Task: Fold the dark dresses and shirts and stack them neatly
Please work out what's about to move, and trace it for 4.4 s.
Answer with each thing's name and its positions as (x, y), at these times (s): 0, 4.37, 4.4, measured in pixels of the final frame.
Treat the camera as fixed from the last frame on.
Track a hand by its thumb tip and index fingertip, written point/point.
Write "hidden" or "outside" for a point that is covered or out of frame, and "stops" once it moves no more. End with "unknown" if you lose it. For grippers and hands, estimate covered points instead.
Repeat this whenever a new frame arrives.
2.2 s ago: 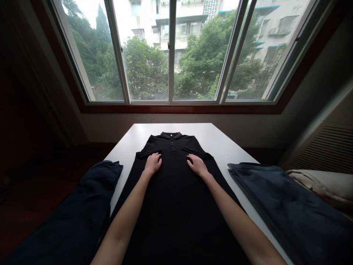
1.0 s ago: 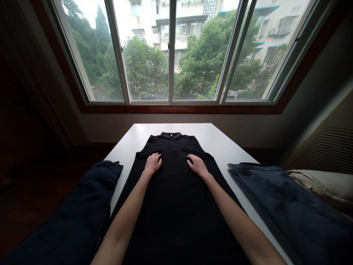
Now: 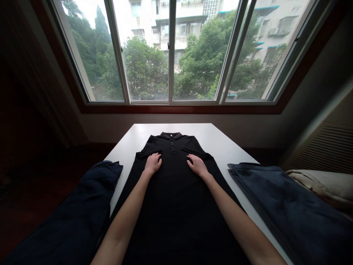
black polo shirt: (173, 197) (179, 192) (178, 193)
right hand: (188, 161)/(186, 157) (173, 154)/(170, 150) (173, 154)/(170, 150)

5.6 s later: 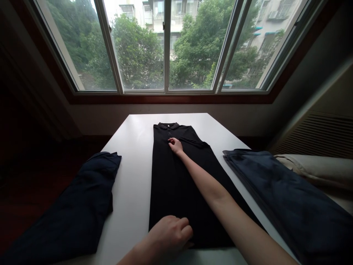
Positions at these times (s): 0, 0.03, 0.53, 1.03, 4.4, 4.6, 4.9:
black polo shirt: (182, 185) (182, 185) (182, 182) (192, 182) (185, 183) (182, 183) (182, 183)
left hand: (190, 242)/(185, 239) (190, 243)/(186, 240) (193, 242)/(194, 208) (188, 215)/(190, 193) (177, 145)/(178, 142) (182, 156)/(184, 151) (181, 161)/(180, 155)
right hand: (170, 144)/(168, 141) (170, 144)/(168, 141) (170, 148)/(169, 142) (228, 196)/(220, 182) (204, 244)/(198, 240) (204, 242)/(199, 245) (193, 195)/(186, 195)

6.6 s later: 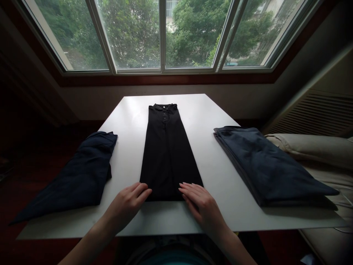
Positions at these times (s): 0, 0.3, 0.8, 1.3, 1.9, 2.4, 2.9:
left hand: (140, 194)/(151, 191) (163, 200)/(165, 190) (169, 188)/(172, 188) (155, 191)/(163, 185) (133, 200)/(144, 190) (156, 197)/(160, 198) (173, 188)/(174, 193)
right hand: (187, 196)/(177, 190) (186, 195)/(176, 190) (184, 196)/(176, 188) (171, 186)/(166, 184) (170, 195)/(164, 192) (184, 198)/(182, 197) (184, 196)/(181, 200)

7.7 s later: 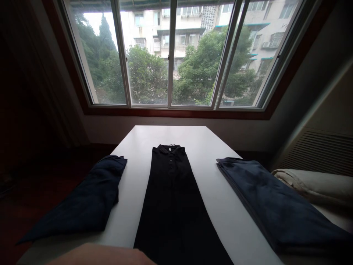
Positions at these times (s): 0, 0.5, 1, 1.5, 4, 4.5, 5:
black polo shirt: hidden (176, 195) (174, 176) (174, 173) (273, 132) (284, 201) (255, 172)

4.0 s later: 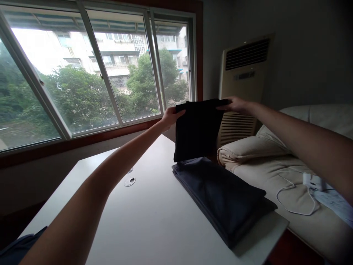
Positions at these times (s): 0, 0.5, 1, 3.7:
black polo shirt: (197, 129) (221, 185) (193, 172) (193, 172)
navy blue garment: (17, 250) (17, 250) (17, 250) (130, 252)
left hand: (187, 112)/(185, 114) (239, 248)/(237, 247) (122, 254)/(124, 248) (96, 240)/(104, 235)
right hand: (219, 102)/(222, 103) (267, 182)/(262, 185) (192, 200)/(189, 201) unknown

